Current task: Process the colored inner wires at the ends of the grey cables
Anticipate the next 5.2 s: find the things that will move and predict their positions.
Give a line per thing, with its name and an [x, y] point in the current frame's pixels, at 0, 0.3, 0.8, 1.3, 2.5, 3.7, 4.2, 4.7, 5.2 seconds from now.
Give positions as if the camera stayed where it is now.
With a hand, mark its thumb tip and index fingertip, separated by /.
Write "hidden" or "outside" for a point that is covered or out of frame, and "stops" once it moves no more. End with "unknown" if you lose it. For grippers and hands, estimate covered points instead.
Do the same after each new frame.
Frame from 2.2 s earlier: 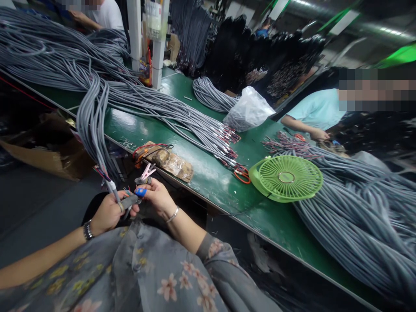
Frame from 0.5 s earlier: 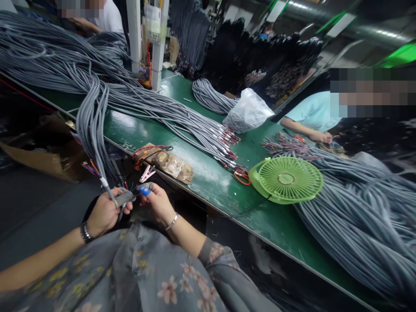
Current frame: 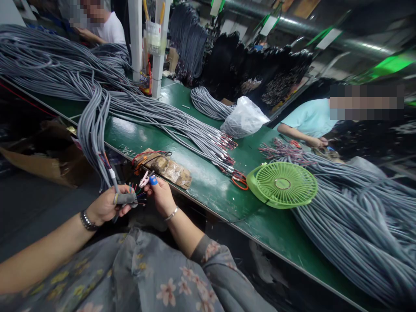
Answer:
grey cable with colored inner wires: [119, 196] [122, 192] [121, 193] [118, 198] [115, 202] [116, 205] [118, 199] [114, 204] [123, 208]
left hand: [140, 199]/[131, 201] [141, 198]/[134, 198] [142, 198]/[133, 199] [141, 197]/[132, 200] [141, 200]/[131, 202] [141, 201]/[130, 203] [138, 197]/[131, 197] [137, 200]/[127, 200] [145, 211]/[136, 213]
right hand: [146, 171]/[144, 185] [147, 164]/[142, 179] [151, 163]/[141, 178] [143, 171]/[143, 182] [146, 167]/[141, 177] [148, 168]/[142, 176] [144, 168]/[143, 177] [148, 166]/[139, 178] [128, 200]/[137, 199]

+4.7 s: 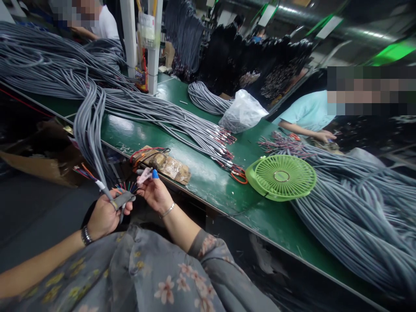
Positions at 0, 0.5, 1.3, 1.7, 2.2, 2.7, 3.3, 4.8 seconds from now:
grey cable with colored inner wires: [114, 202] [123, 205] [120, 193] [119, 196] [119, 204] [112, 201] [120, 200] [115, 199]
left hand: [137, 197]/[127, 197] [145, 208]/[136, 209] [140, 190]/[133, 193] [142, 193]/[134, 197] [144, 201]/[135, 207] [133, 196]/[127, 197] [141, 196]/[133, 199] [136, 195]/[127, 196]
right hand: [146, 163]/[138, 175] [128, 197]/[136, 196] [147, 164]/[140, 177] [149, 164]/[140, 181] [131, 199]/[139, 198] [133, 190]/[142, 195] [132, 185]/[139, 191] [139, 183]/[144, 190]

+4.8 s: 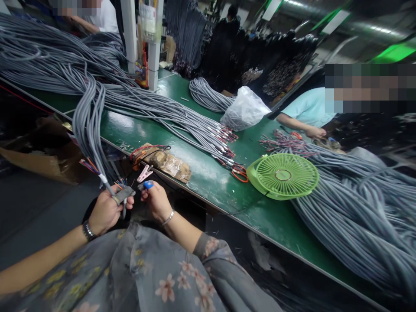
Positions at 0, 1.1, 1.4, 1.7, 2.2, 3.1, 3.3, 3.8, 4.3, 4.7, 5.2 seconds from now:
grey cable with colored inner wires: [115, 197] [116, 196] [114, 198] [115, 195] [120, 194] [125, 189] [124, 190] [106, 198] [114, 203] [108, 200] [114, 193]
left hand: [136, 193]/[127, 194] [140, 193]/[131, 194] [137, 192]/[127, 193] [138, 190]/[130, 191] [142, 189]/[131, 193] [137, 186]/[130, 190] [137, 187]/[130, 192] [126, 189]/[117, 193] [136, 196]/[128, 197] [133, 198]/[128, 190] [138, 192]/[133, 186]
right hand: [139, 180]/[144, 188] [152, 159]/[141, 175] [146, 162]/[140, 175] [148, 164]/[144, 178] [147, 159]/[140, 172] [143, 162]/[140, 171] [144, 161]/[140, 172] [144, 171]/[142, 181] [130, 184]/[139, 191] [147, 164]/[142, 178] [142, 160]/[141, 173]

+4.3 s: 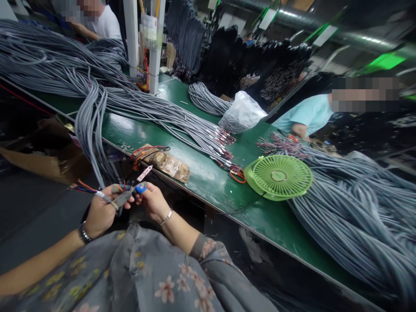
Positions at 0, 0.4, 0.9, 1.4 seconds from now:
grey cable with colored inner wires: [114, 202] [108, 199] [114, 192] [106, 198]
left hand: [135, 195]/[127, 196] [132, 196]/[127, 189] [138, 191]/[132, 186] [128, 193]/[124, 184]
right hand: [130, 184]/[139, 191] [146, 165]/[142, 178] [142, 160]/[141, 173] [148, 174]/[144, 185]

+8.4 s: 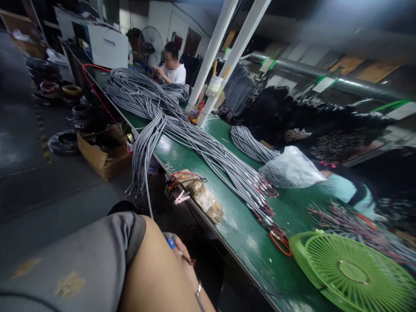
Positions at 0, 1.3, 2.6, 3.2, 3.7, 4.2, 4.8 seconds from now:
grey cable with colored inner wires: hidden [172, 249] [163, 244] [166, 230] [148, 222] [150, 218] [146, 220]

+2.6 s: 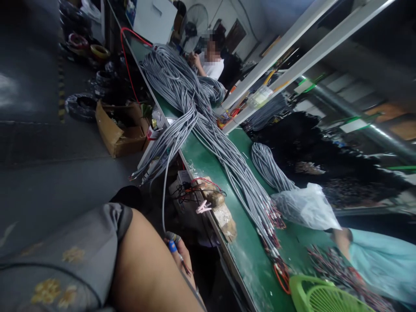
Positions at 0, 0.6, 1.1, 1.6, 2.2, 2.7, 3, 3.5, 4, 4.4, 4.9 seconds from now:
grey cable with colored inner wires: [167, 240] [180, 233] [163, 219] [162, 213] [159, 214] [164, 217] [164, 212] [163, 214] stops
right hand: [170, 241]/[164, 239] [183, 230]/[178, 245] [146, 225]/[157, 231] [147, 226]/[151, 219] [170, 215]/[170, 213] [176, 213]/[177, 218] [176, 215]/[175, 217] [173, 208]/[173, 215] [184, 203]/[180, 215] [173, 209]/[172, 215] [174, 207]/[171, 213]

